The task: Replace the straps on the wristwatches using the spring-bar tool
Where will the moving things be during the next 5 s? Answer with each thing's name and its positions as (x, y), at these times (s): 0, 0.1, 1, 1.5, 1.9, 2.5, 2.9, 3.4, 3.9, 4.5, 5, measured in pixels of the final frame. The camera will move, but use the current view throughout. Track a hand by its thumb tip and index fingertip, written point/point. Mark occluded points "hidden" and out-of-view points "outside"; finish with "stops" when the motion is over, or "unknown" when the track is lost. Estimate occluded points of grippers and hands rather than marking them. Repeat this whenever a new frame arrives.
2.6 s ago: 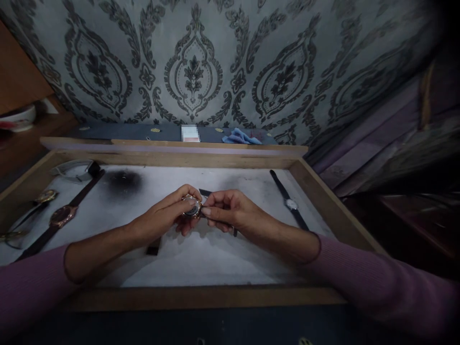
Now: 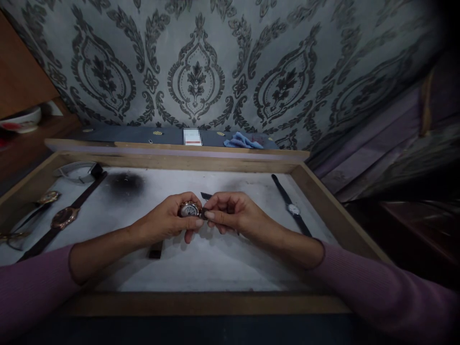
left hand: (208, 221)/(200, 215) (207, 222)/(200, 216) (202, 211)/(199, 204) (203, 205)/(201, 207) (202, 209)/(202, 210) (202, 211)/(200, 212) (202, 213)/(200, 212) (201, 214)/(200, 214) (200, 214)/(200, 213) (200, 213)/(200, 214) (201, 231)/(198, 213)
right hand: (202, 214)/(206, 215) (202, 214)/(205, 215) (204, 210)/(205, 205) (206, 215)/(206, 217) (204, 217)/(204, 218) stops

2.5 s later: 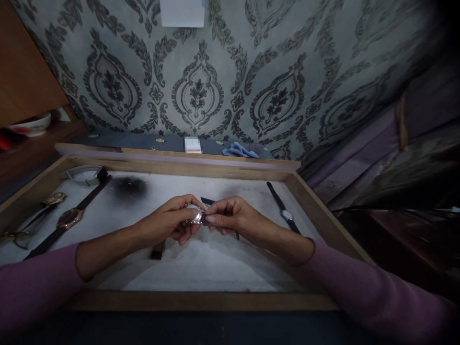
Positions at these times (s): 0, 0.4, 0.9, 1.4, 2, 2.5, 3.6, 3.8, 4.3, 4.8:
left hand: (203, 213)/(201, 214) (203, 215)/(201, 215) (203, 216)/(201, 216) (201, 216)/(201, 216) (201, 215)/(201, 216) (202, 232)/(199, 216) (200, 230)/(198, 219) (204, 233)/(199, 219) (201, 230)/(198, 221) (200, 230)/(197, 222)

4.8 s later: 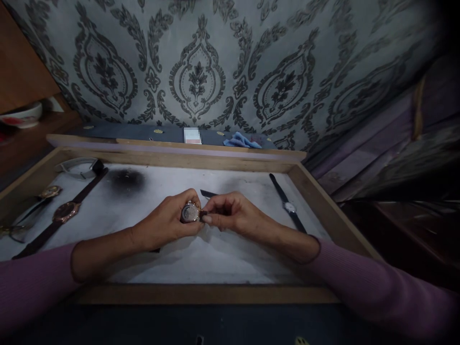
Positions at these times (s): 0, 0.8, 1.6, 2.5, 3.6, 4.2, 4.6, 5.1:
rose-gold watch case: (190, 213) (191, 215) (191, 215) (194, 218) (190, 222) (190, 225) (188, 220) (171, 189)
brown leather strap: (203, 216) (204, 218) (203, 218) (203, 218) (203, 222) (205, 222) (205, 218) (199, 172)
left hand: (199, 223)/(196, 216) (200, 224)/(197, 216) (198, 225)/(194, 218) (202, 210)/(196, 224) (206, 218)/(198, 225) (207, 221)/(201, 229) (205, 221)/(198, 225) (188, 180)/(179, 187)
right hand: (200, 221)/(202, 220) (200, 225)/(205, 224) (199, 225)/(204, 222) (200, 222)/(204, 221) (202, 221)/(211, 210) (203, 216)/(212, 214) (202, 208)/(209, 207) (219, 199)/(216, 195)

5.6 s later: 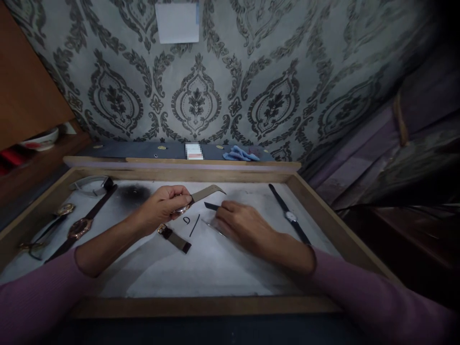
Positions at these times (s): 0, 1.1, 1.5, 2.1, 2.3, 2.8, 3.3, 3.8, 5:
rose-gold watch case: (183, 208) (186, 218) stops
brown leather strap: (206, 192) (213, 203) (214, 203) (214, 204) (214, 203) (214, 206) (214, 207) (214, 207) (217, 204)
left hand: (196, 198)/(186, 205) (201, 209)/(191, 214) stops
right hand: (215, 218)/(219, 222) (213, 223)/(212, 230) (212, 222)/(211, 231) (212, 221)/(211, 231) (214, 222)/(211, 231) (213, 223)/(217, 236) stops

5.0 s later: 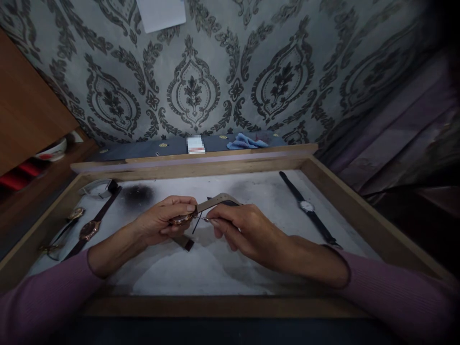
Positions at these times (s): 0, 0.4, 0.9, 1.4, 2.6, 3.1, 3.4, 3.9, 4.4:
right hand: (214, 221)/(212, 233) (215, 221)/(210, 231) (214, 221)/(210, 231) (214, 220)/(208, 228) (215, 219)/(207, 229) (214, 219)/(206, 229) (215, 220)/(205, 226) (218, 224)/(209, 231) (220, 224)/(210, 231)

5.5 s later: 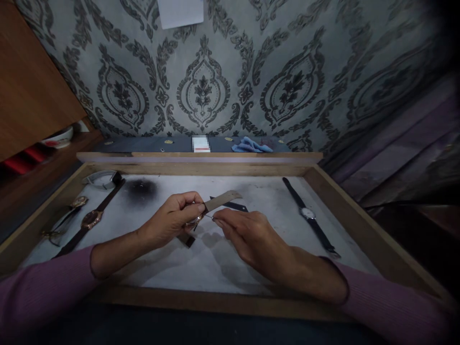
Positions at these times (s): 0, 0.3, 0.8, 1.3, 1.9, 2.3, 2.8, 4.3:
right hand: (220, 220)/(215, 231) (220, 221)/(214, 229) (222, 222)/(214, 229) (220, 222)/(212, 228) (221, 221)/(211, 226) (220, 220)/(213, 228) (221, 221)/(212, 226) (220, 221)/(209, 223)

